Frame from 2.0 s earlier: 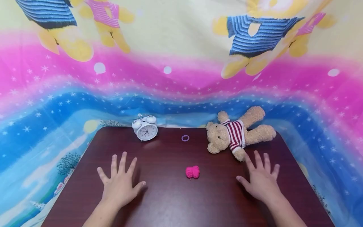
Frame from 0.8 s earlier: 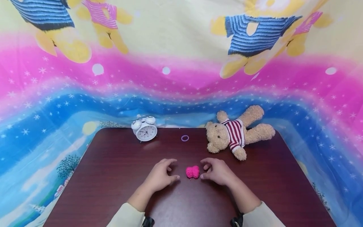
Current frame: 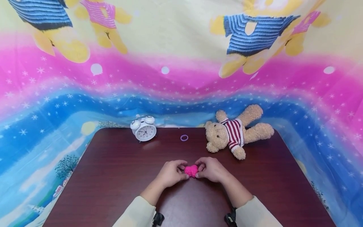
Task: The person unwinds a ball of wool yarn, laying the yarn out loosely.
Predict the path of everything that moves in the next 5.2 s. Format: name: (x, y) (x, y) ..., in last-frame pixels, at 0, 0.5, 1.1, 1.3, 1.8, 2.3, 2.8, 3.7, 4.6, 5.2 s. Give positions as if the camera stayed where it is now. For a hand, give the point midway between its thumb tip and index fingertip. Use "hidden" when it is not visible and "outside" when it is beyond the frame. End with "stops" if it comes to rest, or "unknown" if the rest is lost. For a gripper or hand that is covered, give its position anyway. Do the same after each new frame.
pink ball of wool yarn: (191, 171) (191, 170) (190, 171) (192, 172) (193, 174) (190, 171) (184, 166) (174, 165) (166, 164) (160, 163)
left hand: (185, 170) (185, 170) (185, 170) (185, 172) (186, 173) (183, 171) (178, 167) (175, 165) (167, 161) (161, 160)
right hand: (192, 170) (192, 169) (193, 169) (192, 169) (191, 169) (194, 165) (200, 170) (212, 165) (232, 160) (245, 159)

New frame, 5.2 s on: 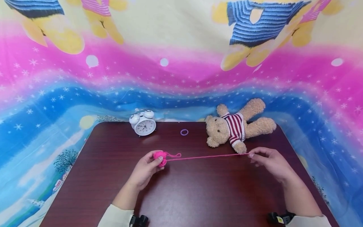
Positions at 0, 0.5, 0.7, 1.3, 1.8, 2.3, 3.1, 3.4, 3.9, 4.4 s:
pink ball of wool yarn: (160, 158) (156, 158) (152, 158) (137, 157) (123, 158) (112, 159) (116, 159) (118, 159) (121, 158) (124, 158)
left hand: (160, 155) (156, 154) (153, 154) (137, 153) (124, 153) (112, 155) (117, 154) (119, 154) (122, 153) (125, 153)
right hand: (246, 154) (257, 153) (261, 153) (273, 153) (274, 154) (278, 155) (276, 157) (269, 157) (259, 159) (256, 158)

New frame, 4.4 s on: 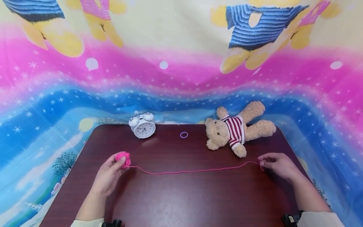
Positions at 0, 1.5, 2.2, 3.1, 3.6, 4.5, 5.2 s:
pink ball of wool yarn: (123, 160) (136, 159) (144, 156) (159, 155) (167, 153) (169, 155) (166, 156)
left hand: (124, 155) (137, 154) (144, 152) (158, 150) (167, 149) (169, 152) (166, 153)
right hand: (256, 161) (228, 156) (212, 156) (187, 159) (177, 162) (180, 159) (190, 153)

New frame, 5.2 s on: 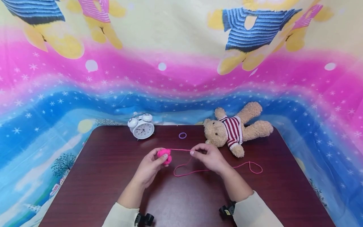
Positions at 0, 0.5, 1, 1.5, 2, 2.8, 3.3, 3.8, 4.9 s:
pink ball of wool yarn: (164, 156) (161, 157) (159, 158) (156, 159) (153, 159) (149, 159) (146, 160) (141, 160) (132, 161)
left hand: (165, 153) (160, 153) (158, 154) (155, 155) (152, 155) (148, 156) (144, 156) (139, 156) (129, 156)
right hand: (188, 153) (197, 151) (207, 151) (216, 149) (224, 150) (237, 149) (247, 148) (256, 149) (275, 153)

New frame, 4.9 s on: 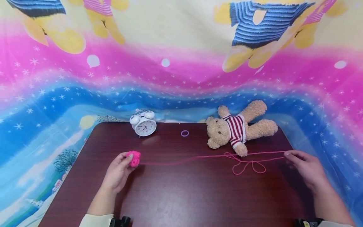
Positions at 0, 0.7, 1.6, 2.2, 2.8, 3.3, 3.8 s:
pink ball of wool yarn: (134, 158) (122, 159) (116, 160) (121, 159) (126, 158) (129, 158) (131, 158)
left hand: (130, 154) (119, 154) (111, 156) (117, 155) (122, 154) (126, 154) (128, 154)
right hand: (279, 153) (288, 155) (285, 156) (271, 154) (255, 154) (245, 157) (243, 158)

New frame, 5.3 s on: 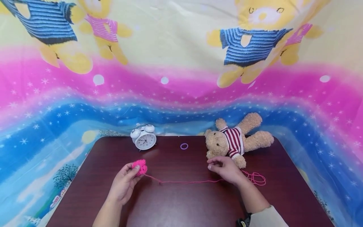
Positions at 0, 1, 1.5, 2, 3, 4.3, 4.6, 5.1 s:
pink ball of wool yarn: (140, 167) (152, 164) (157, 163) (160, 162) (157, 164) (153, 165) stops
left hand: (137, 164) (148, 162) (154, 160) (156, 160) (154, 162) (149, 163) stops
right hand: (205, 164) (176, 169) (166, 172) (163, 175) (173, 167) (198, 158) (204, 155) (213, 156)

